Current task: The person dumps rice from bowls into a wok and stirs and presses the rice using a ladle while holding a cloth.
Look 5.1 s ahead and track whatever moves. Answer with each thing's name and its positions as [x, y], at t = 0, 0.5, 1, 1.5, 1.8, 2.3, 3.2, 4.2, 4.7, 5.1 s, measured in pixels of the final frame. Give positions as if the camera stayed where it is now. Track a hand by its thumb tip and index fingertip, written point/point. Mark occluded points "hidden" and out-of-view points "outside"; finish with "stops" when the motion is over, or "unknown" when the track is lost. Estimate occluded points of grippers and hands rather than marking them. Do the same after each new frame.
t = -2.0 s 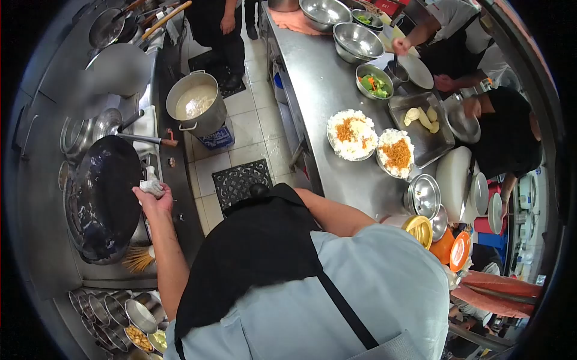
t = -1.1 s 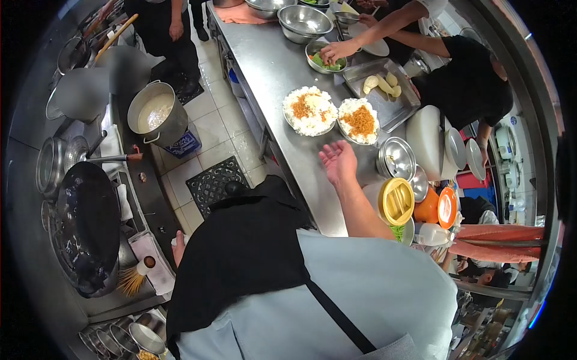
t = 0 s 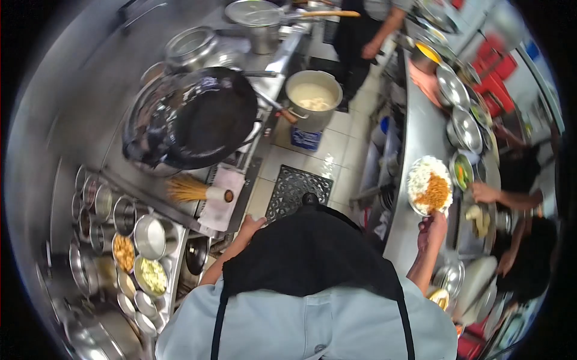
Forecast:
crumpled white cloth: hidden hidden hidden hidden hidden hidden [288, 265] [253, 164] [253, 140] [243, 144]
steel rice bowl: [430, 189] [244, 91] [197, 93] [206, 70] [364, 88] [442, 148] hidden hidden hidden hidden
steel ladle with wooden grip: [263, 97] [263, 97] [263, 97] [263, 97] [263, 97] [263, 97] [246, 102] [225, 96] [243, 91] [216, 96]
seasoned white rice: [430, 188] [248, 94] [213, 116] [218, 120] [218, 120] [218, 120] [218, 120] [200, 116] [200, 112] [196, 119]
left hand: [265, 221]/[254, 218] [245, 265]/[237, 268] [254, 281]/[255, 291] [244, 269]/[238, 275] [240, 241]/[231, 244] [235, 240]/[225, 243] [291, 258]/[284, 265] [235, 165]/[242, 158] [239, 132]/[241, 132] [229, 138]/[229, 137]
right hand: [434, 209]/[433, 206] [272, 88]/[270, 89] [216, 89]/[214, 87] [229, 74]/[228, 73] [361, 109]/[358, 108] [364, 119]/[362, 120] [307, 105]/[294, 94] [276, 91]/[264, 85] [306, 89]/[291, 81] [267, 99]/[259, 95]

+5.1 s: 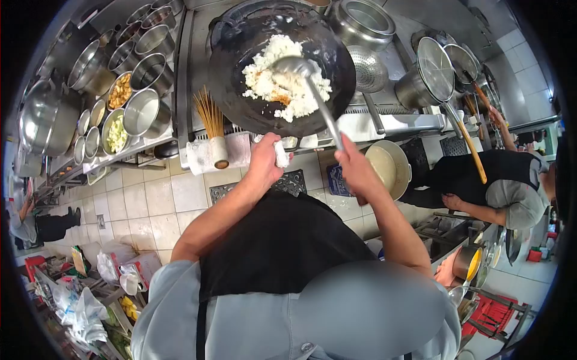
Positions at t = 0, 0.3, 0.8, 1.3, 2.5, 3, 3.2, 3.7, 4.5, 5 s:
large black wok: [281, 76] [273, 45] [267, 67] [273, 51] [270, 39] stops
crumpled white cloth: [280, 153] [265, 100] [264, 144] [278, 113] [253, 138] [248, 159] [246, 160] [253, 157] [296, 162] [321, 194]
steel ladle with wooden grip: [316, 92] [298, 62] [294, 65] [300, 63] [292, 42] [304, 47] [297, 58] [308, 55] [353, 112] [353, 112]
seasoned white rice: [285, 77] [274, 54] [274, 33] [276, 38] [269, 44] stops
left hand: [279, 134]/[280, 132] [264, 85]/[266, 86] [261, 116]/[265, 116] [274, 102]/[277, 100] [246, 112]/[257, 120] [235, 135]/[252, 139] [234, 136]/[250, 139] [239, 132]/[258, 137] [312, 147]/[311, 164] [341, 184]/[337, 198]
right hand: [342, 156]/[344, 140] [322, 132]/[327, 114] [332, 118]/[334, 99] [346, 108]/[345, 91] [327, 75]/[328, 60] [335, 83]/[336, 69] [331, 90]/[330, 75] [346, 102]/[347, 90] [344, 263]/[343, 258] [308, 336]/[308, 335]

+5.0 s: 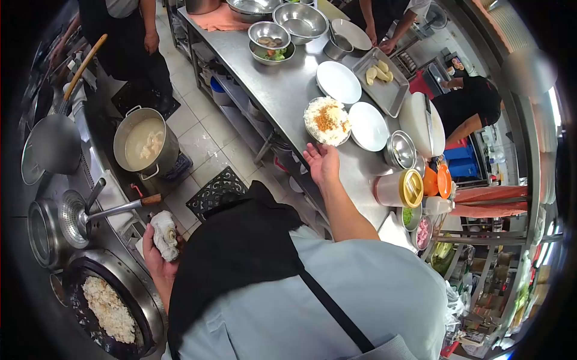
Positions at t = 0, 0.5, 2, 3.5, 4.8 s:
crumpled white cloth: [165, 235] [161, 256] [175, 333] [180, 317] [188, 293]
steel rice bowl: [327, 122] [309, 120] [91, 237] hidden hidden
steel ladle with wooden grip: [106, 212] [106, 212] [106, 212] [106, 212] [95, 279]
left hand: [148, 224]/[161, 216] [145, 251]/[152, 243] [162, 339]/[163, 329] [169, 327]/[168, 314] [183, 307]/[178, 296]
right hand: [324, 143]/[324, 141] [318, 139]/[316, 133] [102, 209]/[103, 204] [114, 216]/[115, 209] [96, 244]/[87, 248]

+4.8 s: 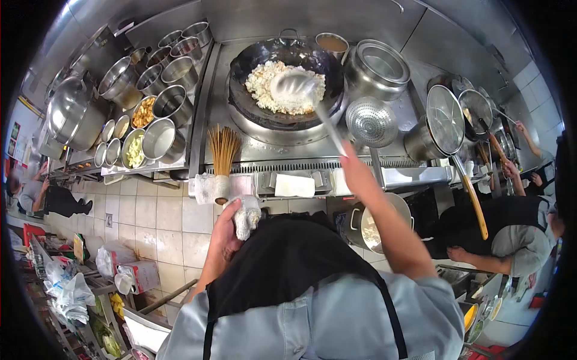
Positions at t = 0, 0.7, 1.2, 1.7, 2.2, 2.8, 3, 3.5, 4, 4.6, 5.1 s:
large black wok: [286, 83] [286, 83] [286, 83] [286, 83] [286, 83] [285, 83] [285, 90] [281, 98] [286, 104] [286, 83] [286, 83]
crumpled white cloth: [246, 216] [247, 204] [245, 207] [245, 193] [270, 138] [286, 131] [288, 141] [282, 167] [281, 173] [272, 151] [226, 202]
steel ladle with wooden grip: [318, 108] [311, 100] [300, 94] [309, 79] [303, 85] [297, 104] [309, 137] [301, 124] [304, 112] [304, 88] [290, 83]
seasoned white rice: [285, 87] [280, 82] [279, 82] [279, 81] [274, 79] [279, 79] [278, 85] [281, 90] [289, 77] [280, 85] [283, 85]
left hand: [238, 201]/[250, 202] [234, 183]/[249, 185] [237, 184]/[251, 187] [234, 171]/[249, 176] [262, 121]/[273, 125] [281, 115]/[286, 116] [281, 130]/[286, 126] [273, 148]/[278, 147] [277, 152]/[279, 148] [273, 127]/[279, 137] [217, 183]/[230, 187]
right hand: [344, 156]/[348, 139] [340, 137]/[339, 125] [327, 143]/[329, 126] [327, 108]/[329, 100] [320, 126]/[325, 113] [311, 139]/[319, 129] [340, 188]/[342, 168] [333, 173]/[335, 155] [332, 158]/[335, 141] [328, 132]/[331, 114] [310, 110]/[312, 98]

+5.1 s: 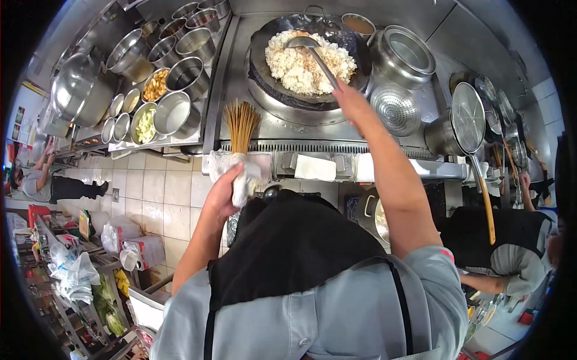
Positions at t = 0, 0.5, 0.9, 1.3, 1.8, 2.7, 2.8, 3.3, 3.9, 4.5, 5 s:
crumpled white cloth: [245, 184] [220, 240] [229, 253] [229, 249] [230, 244] hidden hidden hidden [211, 215] [293, 121] [310, 110]
steel ladle with wooden grip: [319, 61] [351, 70] [334, 100] [335, 101] [361, 91] [342, 103] [342, 103] [342, 103] [359, 77] [321, 50] [329, 88]
perforated steel skimmer: [396, 110] [396, 110] [396, 110] [396, 110] [396, 110] [396, 61] [378, 41] [395, 107] stops
left hand: [237, 163]/[251, 167] [213, 226]/[220, 232] [222, 242]/[228, 247] [224, 243]/[230, 248] [222, 232]/[231, 237] [228, 234]/[226, 235] [228, 229]/[226, 231] [230, 237]/[226, 235] [196, 203]/[210, 200] [283, 102]/[295, 106] [306, 95]/[311, 97]
right hand: [340, 92]/[342, 79] [370, 121]/[372, 105] [364, 137]/[365, 120] [368, 143]/[368, 127] [374, 138]/[378, 123] [403, 128]/[414, 116] [408, 117]/[418, 102] [399, 153]/[398, 153] [365, 138]/[373, 122] [349, 94]/[349, 81] [351, 134]/[354, 123]

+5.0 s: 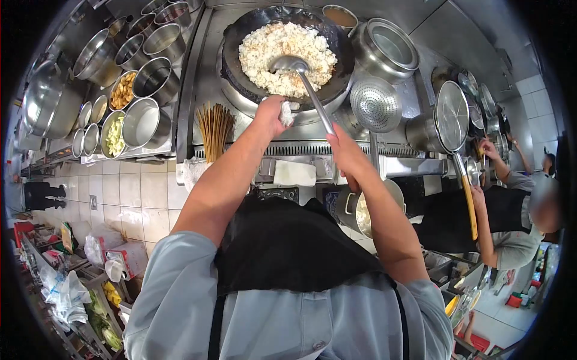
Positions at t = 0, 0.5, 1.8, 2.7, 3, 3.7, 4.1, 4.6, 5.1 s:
large black wok: [288, 58] [293, 70] [288, 56] stops
crumpled white cloth: [288, 112] [288, 146] [283, 119] [193, 236] [214, 250] hidden hidden hidden hidden
steel ladle with wooden grip: [309, 90] [319, 96] [314, 96] [337, 61] [319, 65] [328, 60] [322, 56] [283, 39] [296, 39]
left hand: [284, 96]/[289, 98] [280, 132]/[287, 132] [280, 100]/[286, 109] [178, 225]/[186, 227] [201, 239]/[209, 243] [213, 256]/[216, 261] [217, 250]/[218, 253] [217, 255]/[215, 258] [214, 253]/[212, 254]
right hand: [333, 141]/[336, 127] [353, 154]/[354, 133] [345, 157]/[336, 146] [390, 4]/[382, 15] outside outside outside outside outside

